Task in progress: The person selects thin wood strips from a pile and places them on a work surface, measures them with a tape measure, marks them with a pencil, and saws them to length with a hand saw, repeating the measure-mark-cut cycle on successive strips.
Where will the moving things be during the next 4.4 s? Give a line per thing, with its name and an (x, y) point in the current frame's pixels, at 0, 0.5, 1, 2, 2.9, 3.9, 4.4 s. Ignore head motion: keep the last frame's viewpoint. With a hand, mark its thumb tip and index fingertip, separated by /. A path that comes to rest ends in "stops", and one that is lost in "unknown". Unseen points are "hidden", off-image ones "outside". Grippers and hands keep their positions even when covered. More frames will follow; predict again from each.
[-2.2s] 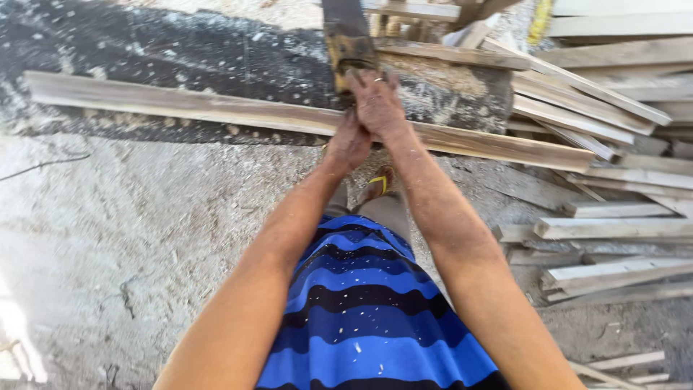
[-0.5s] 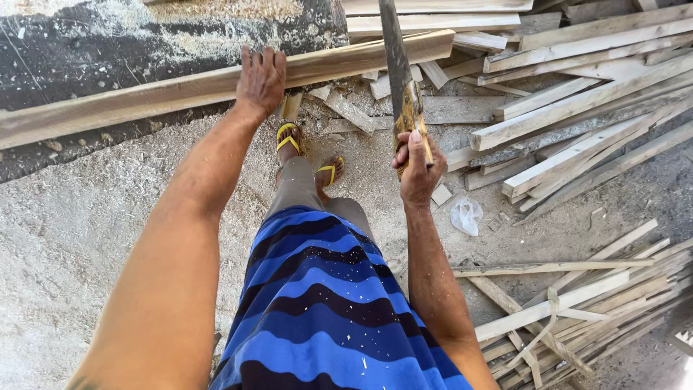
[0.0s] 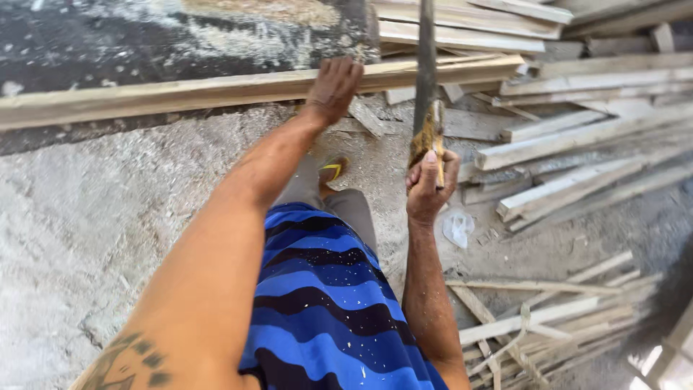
hand saw with wooden handle: (427, 97) (415, 86) (418, 96) (426, 81) (421, 85) (420, 74) (418, 75)
long wood strip: (265, 88) (245, 83) (262, 86) (306, 71) (310, 72) (305, 74) (301, 74)
left hand: (336, 80)/(357, 71) (346, 74)/(357, 52) (336, 84)/(354, 63) (335, 72)/(354, 43) (402, 52)/(382, 51) (387, 64)/(379, 57) (387, 73)/(381, 59)
right hand: (434, 155)/(429, 160) (424, 143)/(435, 125) (423, 155)/(432, 129) (423, 130)/(435, 105) (417, 130)/(433, 108) (421, 127)/(436, 99) (419, 133)/(434, 102)

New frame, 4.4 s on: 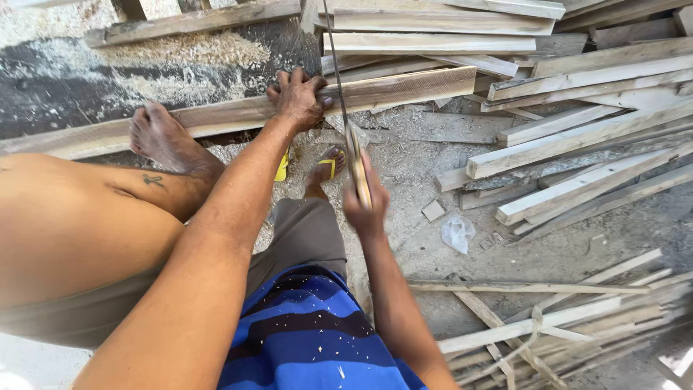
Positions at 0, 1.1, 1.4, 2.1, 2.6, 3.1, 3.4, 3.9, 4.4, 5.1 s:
hand saw with wooden handle: (345, 117) (332, 70) (350, 174) (329, 76) (324, 77) (326, 85) (337, 162) (336, 152) (334, 147) (334, 137)
long wood strip: (238, 114) (231, 118) (226, 119) (228, 122) (221, 124) (222, 127) (216, 131) (220, 131) (220, 133) (192, 135)
left hand: (333, 104)/(328, 88) (327, 105)/(321, 90) (326, 106)/(320, 91) (320, 113)/(315, 94) (323, 119)/(313, 95) (319, 119)/(311, 98) (313, 125)/(317, 103) (320, 120)/(317, 106) (318, 122)/(317, 104) (317, 117)/(313, 100)
right hand: (355, 178)/(365, 147) (340, 135)/(349, 99) (360, 229)/(367, 197) (331, 124)/(343, 95) (325, 136)/(325, 126) (322, 128)/(328, 112) (347, 221)/(353, 186) (342, 208)/(351, 173) (342, 204)/(350, 169) (333, 181)/(343, 153)

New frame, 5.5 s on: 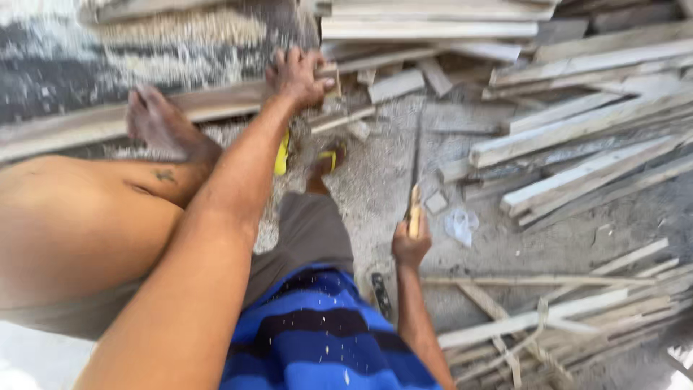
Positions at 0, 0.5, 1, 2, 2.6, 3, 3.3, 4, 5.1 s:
hand saw with wooden handle: (416, 179) (400, 151) (342, 67) outside outside outside outside outside outside
long wood strip: (189, 108) (170, 111) (153, 159) (18, 183) outside outside (59, 136) stops
tape measure: hidden hidden hidden hidden outside outside outside outside (3, 176)
left hand: (334, 86)/(321, 56) (232, 99)/(232, 77) (295, 155)/(286, 153) (20, 227)/(19, 206) outside outside outside outside outside/(22, 158)
right hand: (404, 222)/(418, 206) (396, 204)/(409, 182) (344, 139)/(362, 109) outside (30, 112)/outside (3, 109)/outside (16, 92)/outside outside outside

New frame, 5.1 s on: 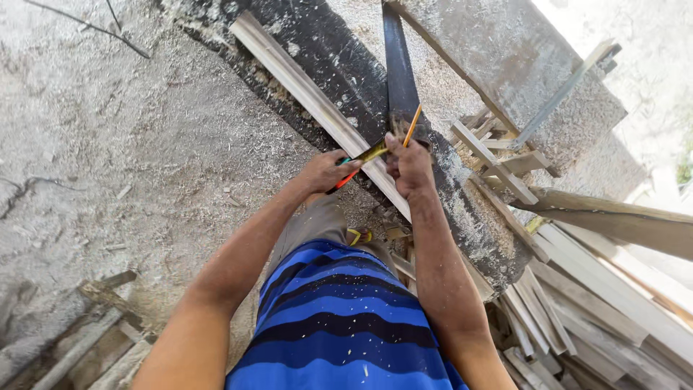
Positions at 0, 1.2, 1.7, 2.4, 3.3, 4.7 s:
tape measure: (343, 173) (329, 113) (434, 252) (441, 273) (436, 273) (455, 120)
orange pencil: (413, 126) (400, 144) (475, 222) (463, 234) (452, 233) (499, 115)
left hand: (358, 164)/(344, 164) (311, 87)/(328, 103) (421, 222)/(442, 235) (437, 244)/(450, 260) (439, 251)/(451, 261) (466, 102)/(450, 116)
right hand: (390, 135)/(389, 142) (390, 157)/(378, 163) (450, 218)/(448, 221) (439, 241)/(441, 238) (433, 239)/(435, 236) (483, 127)/(487, 128)

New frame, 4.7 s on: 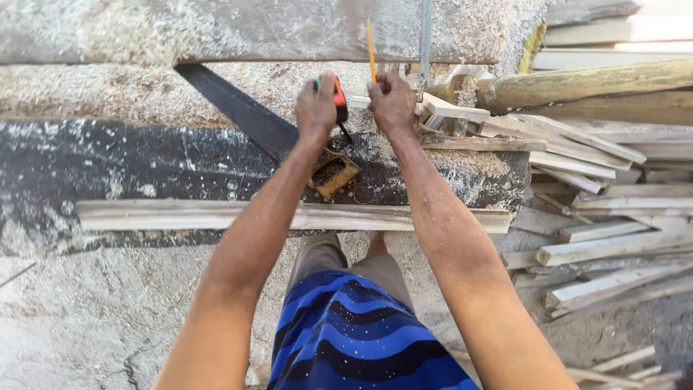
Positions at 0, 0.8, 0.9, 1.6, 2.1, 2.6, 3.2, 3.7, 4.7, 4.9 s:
hand saw with wooden handle: (276, 132) (299, 130) (324, 135) (493, 288) (553, 252) (548, 231) (559, 235) (546, 235) (550, 255) (547, 237)
long wood strip: (298, 217) (298, 217) (298, 217) (349, 192) (409, 194) (414, 194) (415, 193) (418, 199) (409, 201) (407, 201)
left hand: (329, 72)/(330, 92) (324, 146)/(316, 146) (340, 183)/(331, 182) (421, 218)/(429, 198) (493, 218)/(506, 196) (496, 217)/(489, 202) (511, 194)/(495, 191) (525, 199)/(498, 196) (521, 200)/(493, 194) (518, 202)/(494, 196)
right hand: (368, 78)/(374, 71) (351, 181)/(360, 182) (377, 191)/(382, 190) (495, 310)/(494, 314) (539, 303)/(542, 304) (561, 281)/(553, 284) (580, 284)/(586, 267) (566, 286)/(566, 267) (566, 309)/(575, 290) (564, 285)/(574, 269)

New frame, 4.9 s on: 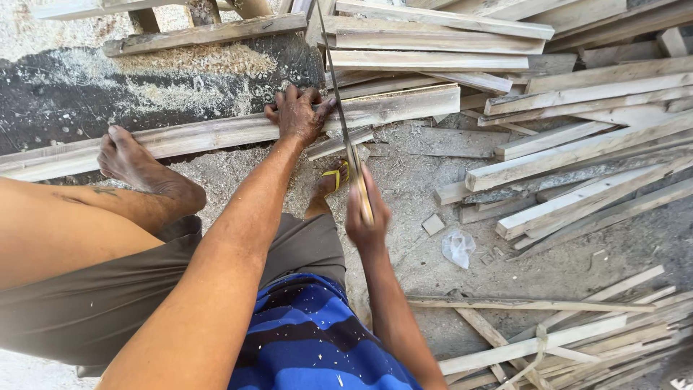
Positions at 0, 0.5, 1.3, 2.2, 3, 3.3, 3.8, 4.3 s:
hand saw with wooden handle: (345, 132) (342, 123) (357, 185) (338, 104) (337, 108) (354, 184) (357, 193) (356, 195)
left hand: (338, 101)/(322, 104) (331, 121)/(322, 97) (332, 122)/(321, 103) (331, 122)/(320, 105) stops
right hand: (355, 186)/(366, 163) (352, 178)/(360, 154) (365, 228)/(376, 202) (340, 145)/(350, 130) (342, 147)/(350, 130) (365, 245)/(374, 217) (367, 250)/(377, 221) (369, 251)/(380, 224)

